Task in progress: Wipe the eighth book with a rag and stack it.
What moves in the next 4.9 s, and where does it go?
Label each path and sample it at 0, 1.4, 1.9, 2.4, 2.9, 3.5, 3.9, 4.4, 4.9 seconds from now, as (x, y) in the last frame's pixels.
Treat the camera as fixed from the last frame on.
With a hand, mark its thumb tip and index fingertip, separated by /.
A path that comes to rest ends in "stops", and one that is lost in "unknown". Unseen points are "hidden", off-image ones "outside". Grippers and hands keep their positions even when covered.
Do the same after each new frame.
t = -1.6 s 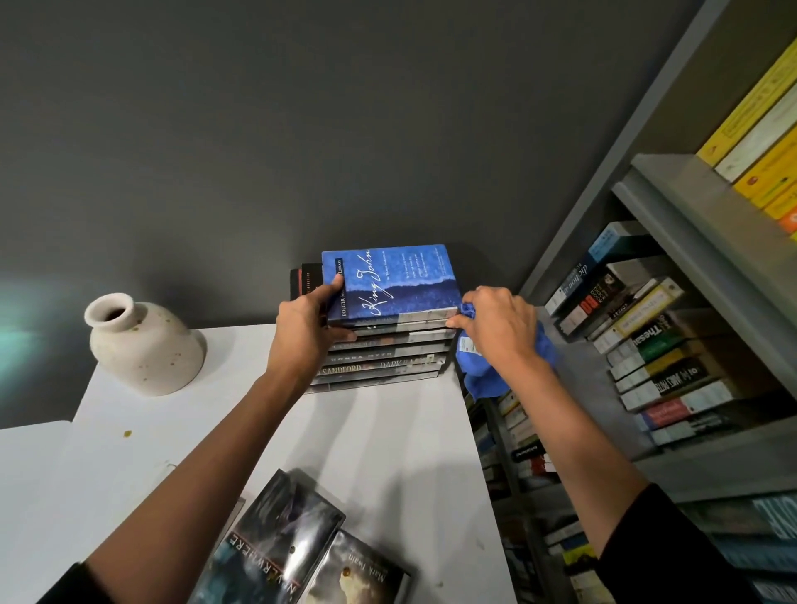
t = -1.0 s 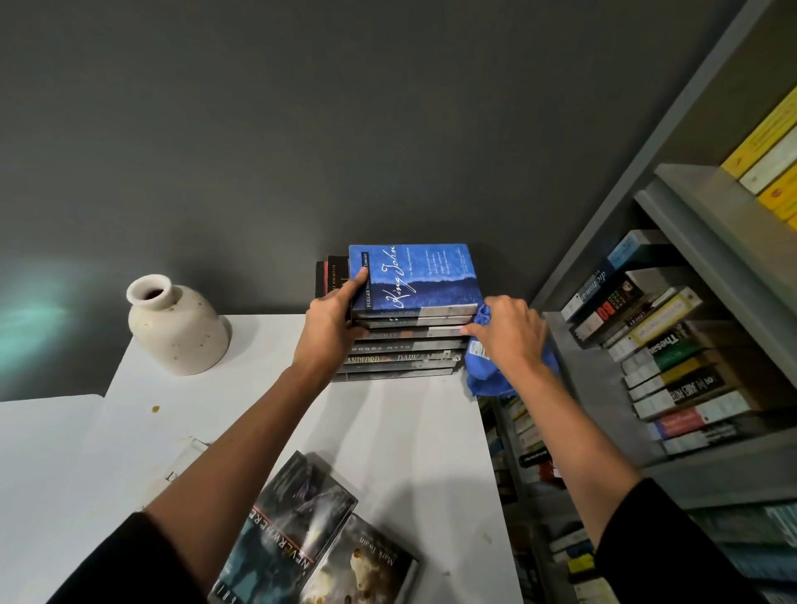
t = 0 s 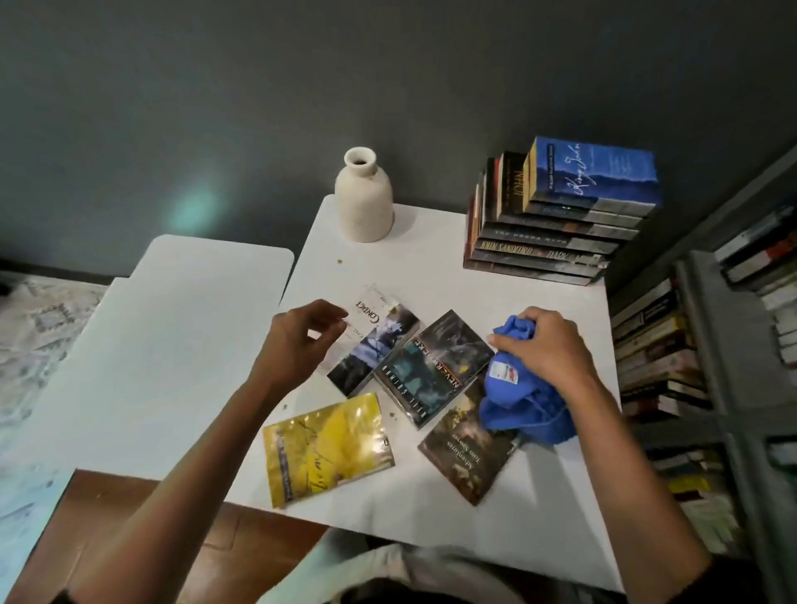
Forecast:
blue cloth rag: (523, 396) (504, 413) (508, 401) (433, 401) (452, 416) (416, 367) (421, 397) (489, 381) (476, 380)
dark teal Neverwhere paperback: (435, 367) (442, 363) (431, 338) (433, 309) (440, 322) (442, 317) (451, 333) (461, 326) (459, 327)
left hand: (342, 325)/(344, 318) (409, 385)/(399, 390) (394, 319)/(416, 323) (379, 302)/(403, 299) (382, 309)/(404, 308) (371, 300)/(408, 309) (373, 293)/(413, 309) (370, 286)/(412, 297) (367, 293)/(402, 318)
right hand: (486, 337)/(514, 340) (496, 358)/(509, 356) (499, 343)/(508, 338) (428, 373)/(425, 365) (439, 352)/(437, 341) (412, 372)/(399, 340) (408, 344)/(402, 319) (400, 315)/(399, 293) (378, 321)/(367, 302)

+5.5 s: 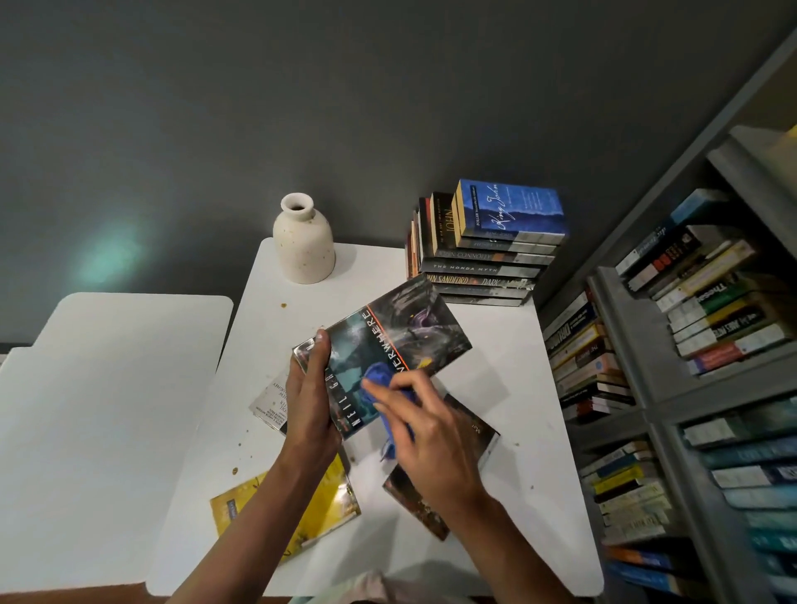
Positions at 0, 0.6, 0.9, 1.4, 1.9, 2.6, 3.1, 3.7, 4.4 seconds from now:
blue cloth rag: (386, 399) (449, 372) (465, 436) (422, 381) (452, 439) (456, 409) (439, 422) (429, 422) (429, 423)
dark teal Neverwhere paperback: (384, 352) (379, 355) (376, 359) (385, 360) (385, 368) (391, 372) (393, 369) (392, 360) (388, 360)
left hand: (330, 335)/(339, 338) (329, 336)/(332, 338) (327, 339)/(330, 343) (332, 334)/(338, 340) (334, 332)/(342, 337) (350, 325)/(348, 344) (348, 323)/(353, 329) (341, 317)/(350, 323) (342, 317)/(348, 327)
right hand: (381, 403)/(366, 378) (442, 358)/(433, 334) (458, 356)/(449, 333) (422, 371)/(407, 346) (455, 335)/(446, 313) (453, 319)/(449, 295) (409, 338)/(402, 312) (411, 322)/(405, 297) (417, 316)/(412, 292)

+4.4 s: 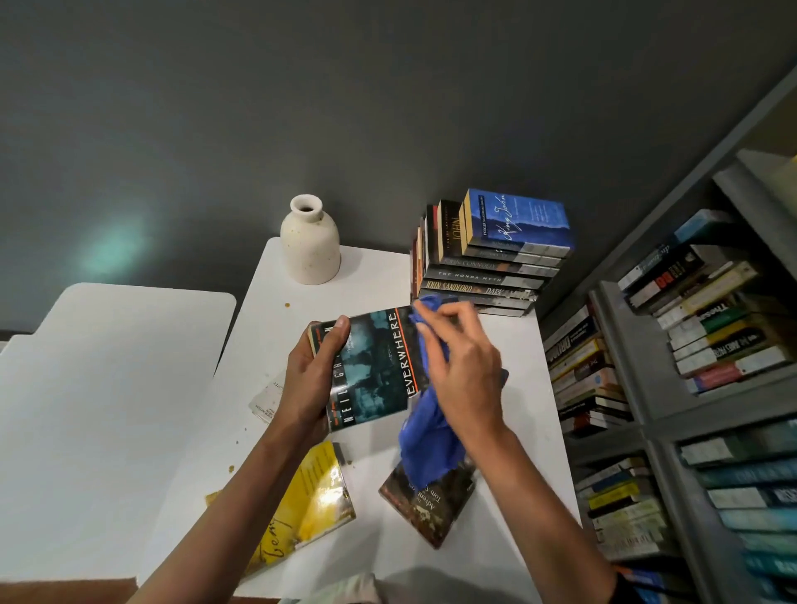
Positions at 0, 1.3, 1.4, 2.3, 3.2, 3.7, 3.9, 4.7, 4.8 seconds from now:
blue cloth rag: (431, 430) (419, 426) (459, 403) (465, 387) (501, 401) (487, 372) (471, 383) (433, 361) (407, 393)
dark teal Neverwhere paperback: (392, 365) (385, 361) (385, 362) (377, 356) (411, 343) (415, 372) (418, 382) (388, 350) (389, 350)
left hand: (348, 320)/(354, 330) (314, 318)/(337, 333) (315, 319)/(337, 332) (307, 316)/(347, 330) (313, 317)/(345, 317) (386, 331)/(366, 354) (398, 341)/(369, 361) (330, 294)/(348, 319) (329, 294)/(347, 322)
right hand: (423, 322)/(419, 298) (419, 356)/(413, 331) (463, 329)/(458, 307) (456, 336)/(457, 312) (468, 348)/(465, 327) (469, 308)/(474, 330) (428, 293)/(438, 315) (422, 365)/(433, 362) (395, 401)/(408, 396)

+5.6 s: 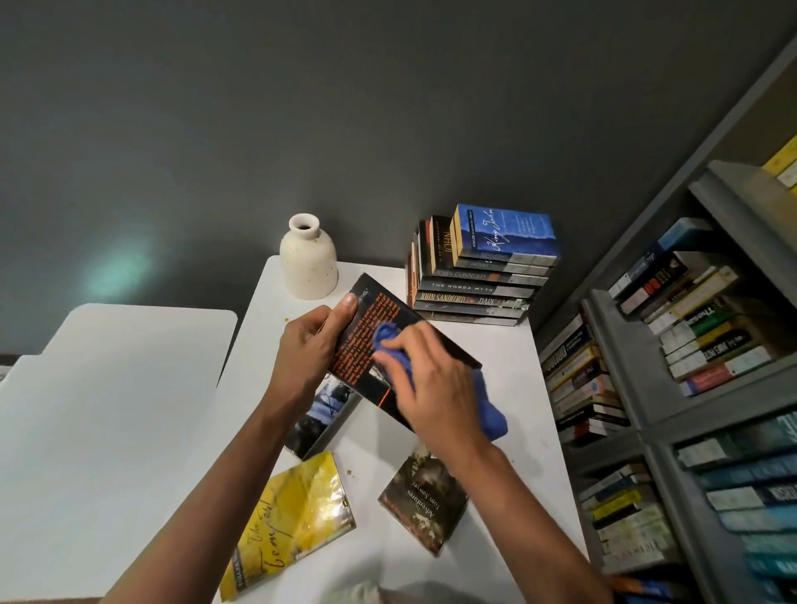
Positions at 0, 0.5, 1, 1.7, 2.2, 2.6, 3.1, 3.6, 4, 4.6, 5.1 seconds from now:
blue cloth rag: (479, 401) (379, 390) (436, 463) (422, 451) (427, 431) (421, 453) (442, 438) (481, 409) (506, 432) (498, 395) (568, 362)
dark teal Neverwhere paperback: (394, 355) (394, 349) (396, 364) (406, 360) (397, 362) (416, 357) (420, 352) (402, 333) (432, 333) (476, 305) (506, 258)
left hand: (348, 296)/(354, 333) (334, 295)/(346, 331) (361, 307)/(362, 346) (326, 301)/(350, 349) (324, 310)/(356, 346) (327, 325)/(361, 362) (363, 335)/(368, 355) (351, 333)/(351, 346) (387, 343)/(378, 325) (404, 323)/(391, 298) (450, 262)/(456, 260)
right hand: (377, 351)/(391, 353) (371, 396)/(384, 392) (395, 359)/(404, 360) (354, 343)/(365, 341) (395, 295)/(407, 300) (345, 379)/(350, 376) (389, 350)/(391, 345) (467, 336)/(467, 337) (515, 305)/(474, 373) (520, 302)/(491, 314) (545, 282)/(556, 300)

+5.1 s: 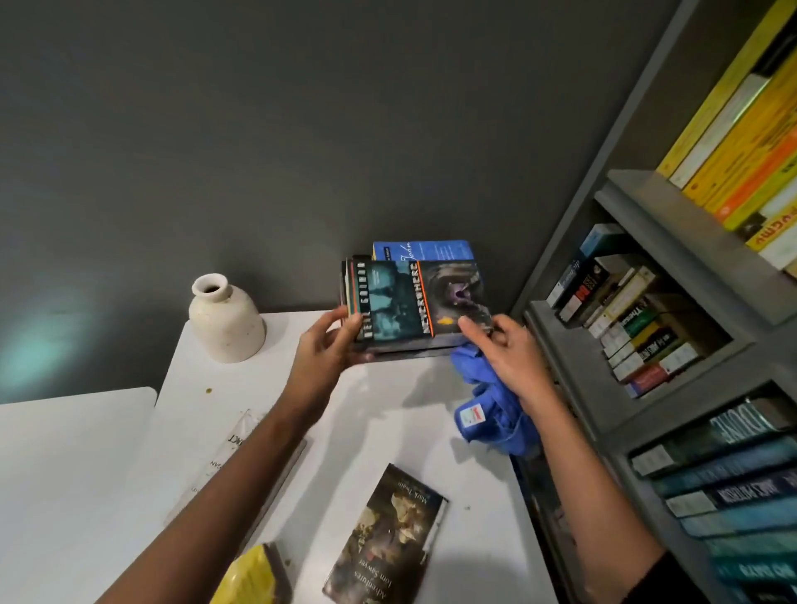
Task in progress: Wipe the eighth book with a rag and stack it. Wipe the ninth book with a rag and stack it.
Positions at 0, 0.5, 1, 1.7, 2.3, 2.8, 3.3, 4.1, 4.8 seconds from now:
blue cloth rag: (494, 405) (506, 315) (518, 337) (503, 327) (499, 394) (488, 535) (485, 542) (495, 530) (479, 466)
dark teal Neverwhere paperback: (415, 303) (430, 241) (434, 251) stops
brown Tom Sawyer paperback: (386, 538) (386, 538) (386, 538) (386, 538) (386, 538) (386, 538) (395, 528) (388, 481) (359, 400)
left hand: (355, 318)/(363, 312) (382, 248)/(388, 259) (413, 288)/(400, 247) (398, 288)/(393, 250) (349, 358)/(345, 343) outside outside/(372, 602) (353, 547)/(354, 522) (314, 411)/(320, 392)
right hand: (459, 323)/(474, 339) (468, 260)/(475, 265) (477, 290)/(492, 269) (471, 282)/(487, 271) (458, 344)/(478, 347) (438, 501)/(450, 480) (436, 514)/(452, 497) (444, 491)/(457, 488) (434, 389)/(446, 399)

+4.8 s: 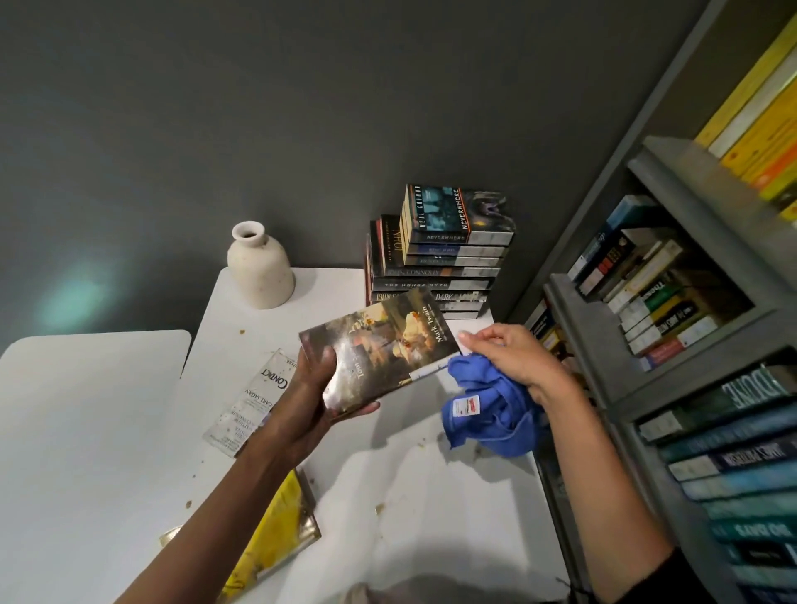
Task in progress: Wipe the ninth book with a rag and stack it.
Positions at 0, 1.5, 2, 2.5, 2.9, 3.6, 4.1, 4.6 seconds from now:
blue cloth rag: (492, 407) (391, 446) (445, 446) (475, 443) (451, 440) (433, 407) (405, 495) (409, 409)
brown Tom Sawyer paperback: (380, 350) (398, 357) (389, 368) (395, 371) (384, 369) (408, 357) (373, 330) (384, 325)
left hand: (345, 339)/(347, 330) (341, 359)/(353, 340) (342, 361)/(354, 347) (344, 361)/(358, 346) (318, 356)/(358, 347) (313, 348)/(360, 340) (282, 336)/(342, 325) (306, 329)/(342, 320)
right hand: (454, 335)/(465, 347) (388, 386)/(382, 362) (422, 353)/(419, 327) (433, 329)/(435, 304) (419, 336)/(418, 307) (330, 366)/(325, 326) (377, 405)/(351, 372) (451, 332)/(459, 298)

